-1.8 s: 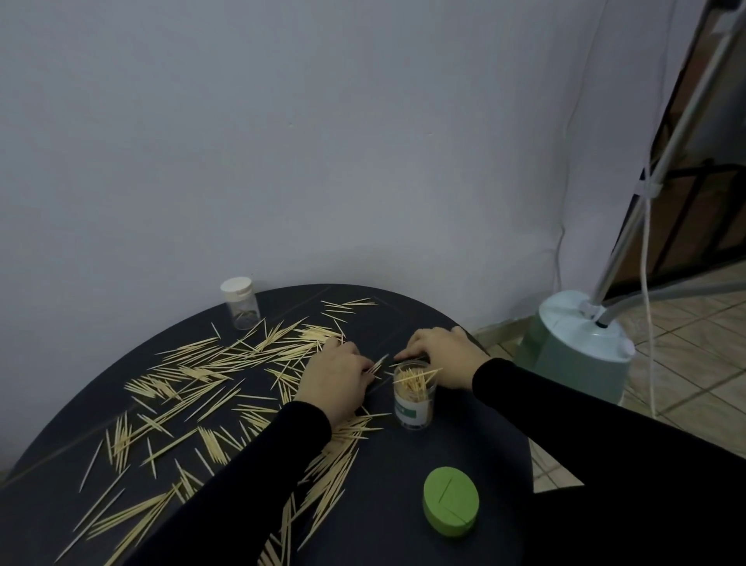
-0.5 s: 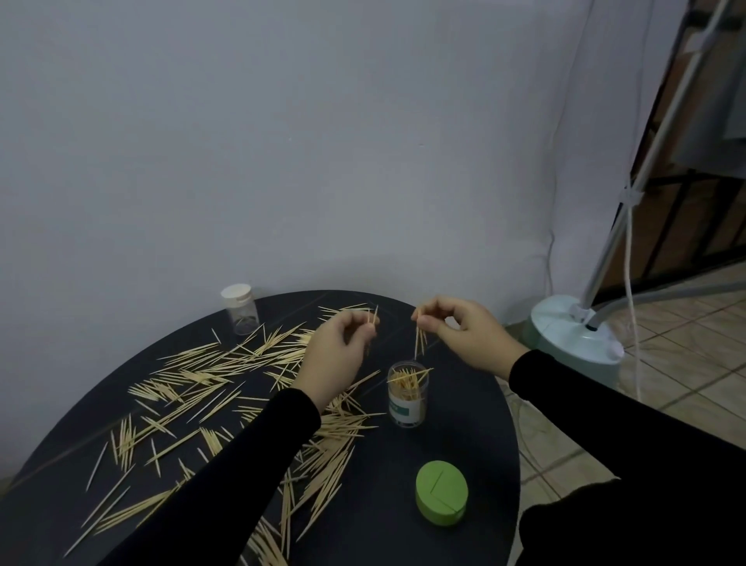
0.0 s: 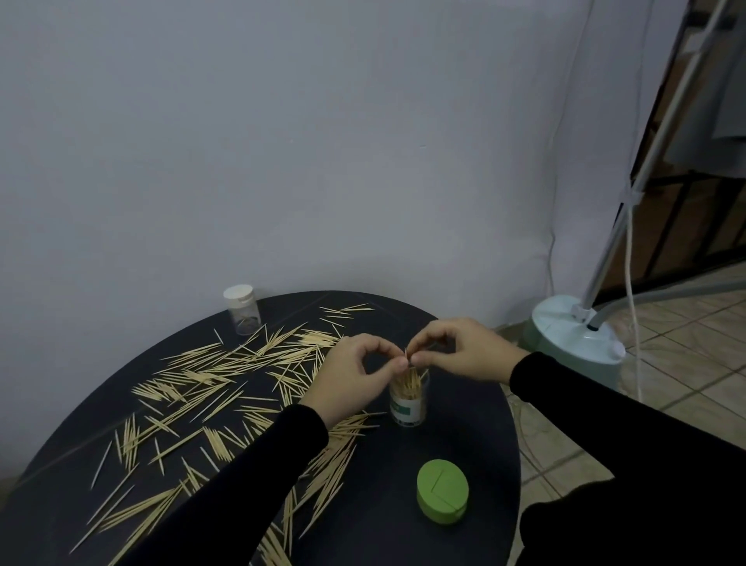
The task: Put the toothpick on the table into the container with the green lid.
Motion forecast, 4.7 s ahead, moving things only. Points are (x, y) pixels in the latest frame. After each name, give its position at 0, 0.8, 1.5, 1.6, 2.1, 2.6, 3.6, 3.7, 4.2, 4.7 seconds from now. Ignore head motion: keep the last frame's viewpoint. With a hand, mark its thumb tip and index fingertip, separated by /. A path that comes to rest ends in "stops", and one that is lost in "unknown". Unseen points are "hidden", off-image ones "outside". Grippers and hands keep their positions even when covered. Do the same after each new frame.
single toothpick: hidden (400, 357) (396, 368) (402, 375) hidden hidden hidden hidden hidden hidden
left hand: (406, 358)/(404, 352) (419, 398)/(410, 361) (420, 396)/(409, 361) (419, 397)/(409, 361) (390, 405)/(392, 360) (339, 338)/(340, 319) (323, 343)/(322, 343) (321, 353)/(319, 348) (321, 369)/(316, 359) (314, 374)/(315, 362)
right hand: (410, 359)/(403, 354) (414, 359)/(409, 356) (412, 357)/(382, 363) (422, 356)/(390, 368) (397, 334)/(385, 334) (351, 315)/(348, 299) (331, 344)/(331, 343) (322, 357)/(327, 347) (343, 366)/(339, 357) (344, 375)/(347, 369)

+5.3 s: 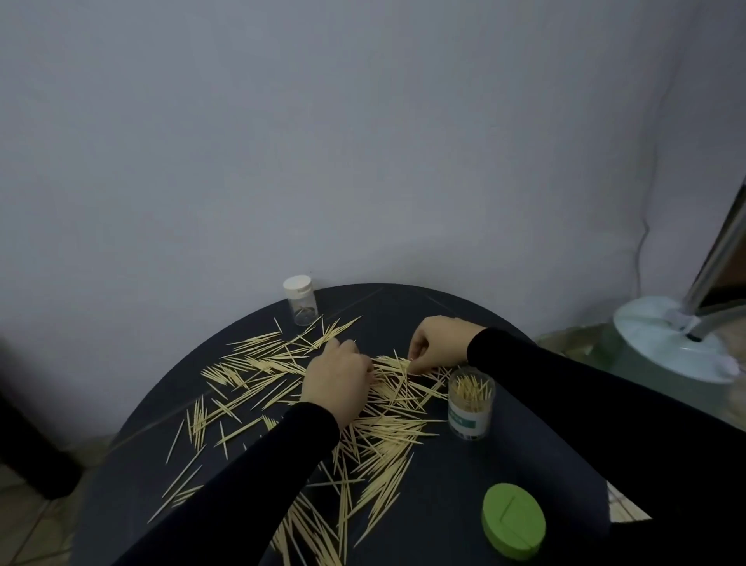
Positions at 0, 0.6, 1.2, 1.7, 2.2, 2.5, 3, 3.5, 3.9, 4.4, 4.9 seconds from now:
small bunch of toothpicks: (373, 366) (368, 341) (413, 328) (463, 371) (457, 367) hidden hidden hidden hidden hidden hidden
small bunch of toothpicks: (407, 368) (421, 338) (465, 318) (474, 343) (472, 376) hidden hidden hidden hidden hidden hidden
left hand: (377, 363)/(374, 357) (363, 336)/(362, 332) (418, 323)/(423, 322) (463, 365)/(463, 363) (462, 367)/(456, 371) (464, 368)/(461, 343) (501, 413)/(489, 349) (461, 383)/(469, 358) (431, 399)/(425, 355) (417, 373)/(415, 350) (408, 367)/(412, 356)
right hand: (404, 368)/(410, 363) (411, 337)/(413, 336) (459, 316)/(457, 320) (473, 345)/(467, 345) (464, 381)/(463, 372) (474, 395)/(460, 352) (475, 412)/(477, 388) (484, 419)/(458, 377) (462, 388)/(464, 343) (434, 368)/(431, 357) (433, 366)/(428, 357)

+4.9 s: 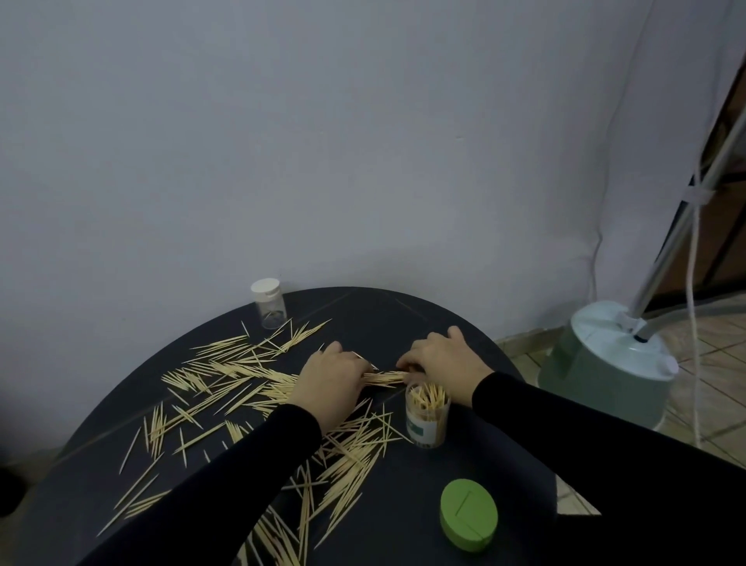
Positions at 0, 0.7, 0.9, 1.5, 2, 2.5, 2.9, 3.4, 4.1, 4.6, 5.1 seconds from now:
small bunch of toothpicks: (373, 378) (373, 364) (371, 359) (376, 336) (406, 360) hidden hidden hidden hidden hidden hidden
small bunch of toothpicks: (395, 377) (399, 369) (404, 364) (408, 339) (431, 377) hidden hidden hidden hidden hidden hidden
small bunch of toothpicks: hidden hidden hidden hidden hidden hidden hidden (381, 380) (377, 383) (384, 360) (395, 349)
small bunch of toothpicks: hidden hidden hidden hidden hidden hidden hidden (406, 377) (398, 381) (421, 347) (437, 351)
left hand: (374, 369)/(379, 359) (372, 358)/(373, 351) (371, 354)/(369, 350) (380, 343)/(382, 339) (415, 370)/(421, 363) (428, 408)/(435, 367) (422, 412)/(432, 365) (387, 391)/(385, 356) (375, 377)/(369, 371) (380, 364)/(375, 353) (407, 361)/(405, 352)
right hand: (399, 369)/(394, 359) (406, 361)/(404, 359) (411, 355)/(407, 354) (410, 345)/(408, 342) (429, 382)/(430, 377) (433, 423)/(417, 381) (438, 426)/(419, 380) (413, 378)/(399, 350) (402, 376)/(406, 368) (427, 346)/(424, 347) (434, 357)/(427, 361)

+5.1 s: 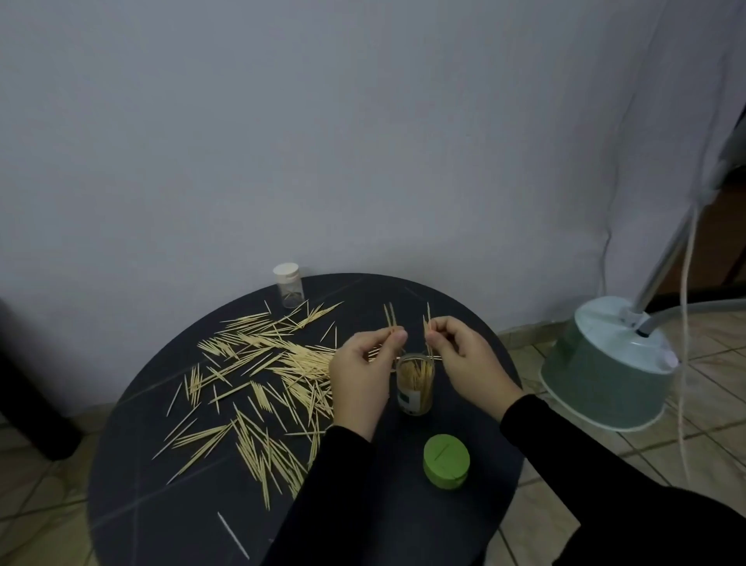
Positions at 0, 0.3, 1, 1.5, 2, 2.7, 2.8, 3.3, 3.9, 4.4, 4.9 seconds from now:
small bunch of toothpicks: (392, 323) (400, 321) (402, 337) (403, 337) (401, 346) hidden hidden hidden hidden hidden hidden
small bunch of toothpicks: (428, 327) (424, 324) (420, 361) hidden hidden hidden hidden hidden hidden hidden hidden
left hand: (401, 333)/(400, 327) (408, 335)/(409, 326) (411, 347)/(404, 320) (404, 334)/(399, 331) (397, 338)/(392, 334) (410, 351)/(410, 329) (417, 356)/(420, 346) (394, 350)/(413, 335) (369, 369)/(362, 345) (361, 362)/(363, 359) (356, 353)/(351, 350)
right hand: (426, 332)/(419, 336) (419, 335)/(411, 335) (416, 378)/(412, 350) (406, 388)/(408, 354) (402, 390)/(406, 358) (405, 390)/(408, 356) (406, 388)/(410, 358) (412, 398)/(403, 353) (406, 344)/(404, 346) (367, 366)/(361, 340) (379, 344)/(376, 341)

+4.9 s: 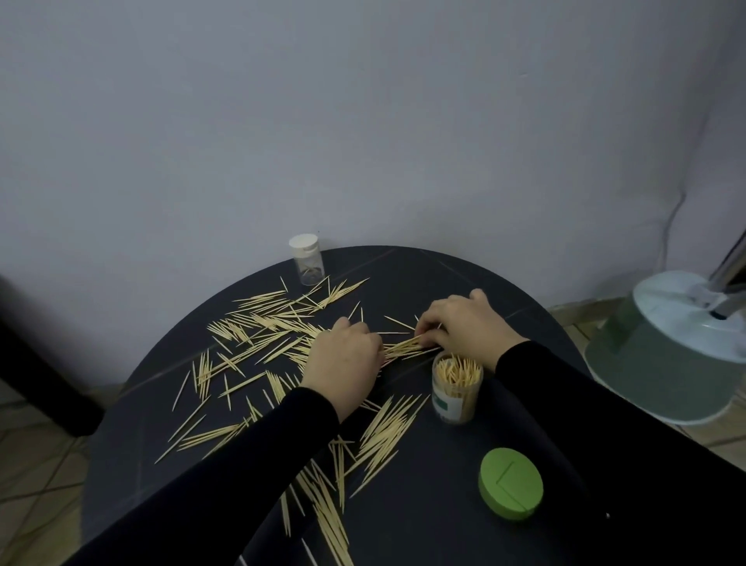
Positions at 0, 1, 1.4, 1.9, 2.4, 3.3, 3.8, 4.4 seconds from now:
small bunch of toothpicks: (387, 352) (415, 307) (447, 355) hidden hidden hidden hidden hidden
small bunch of toothpicks: (411, 344) (463, 308) (461, 347) hidden hidden hidden hidden hidden
left hand: (389, 342)/(382, 337) (417, 299)/(420, 293) (450, 354)/(451, 345) (458, 378)/(468, 346) (455, 396)/(463, 365) (387, 357)/(384, 328) (383, 344)/(386, 332) (386, 343)/(390, 333)
right hand: (416, 330)/(411, 327) (454, 320)/(451, 317) (455, 360)/(458, 354) (463, 389)/(461, 355) (458, 386)/(447, 353) (431, 347)/(428, 322) (406, 353)/(402, 330) (411, 349)/(407, 343)

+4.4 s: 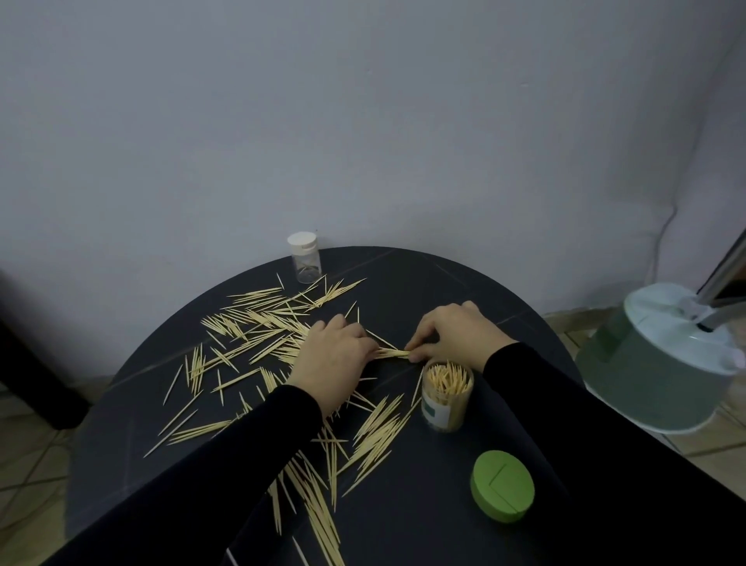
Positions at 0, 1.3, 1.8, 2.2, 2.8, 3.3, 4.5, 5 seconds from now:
small bunch of toothpicks: (380, 351) (412, 310) (443, 356) hidden hidden hidden hidden hidden
small bunch of toothpicks: (402, 354) (462, 306) (454, 352) hidden hidden hidden hidden hidden
left hand: (382, 343)/(386, 333) (411, 303)/(418, 295) (447, 356)/(452, 350) (445, 356)/(450, 326) (441, 370)/(445, 349) (440, 370)/(443, 355) (385, 344)/(392, 325) (389, 341)/(389, 334)
right hand: (406, 349)/(403, 344) (455, 320)/(454, 315) (447, 373)/(452, 366) (456, 408)/(440, 346) (440, 407)/(435, 367) (440, 405)/(435, 370) (421, 335)/(416, 323) (418, 338)/(418, 329)

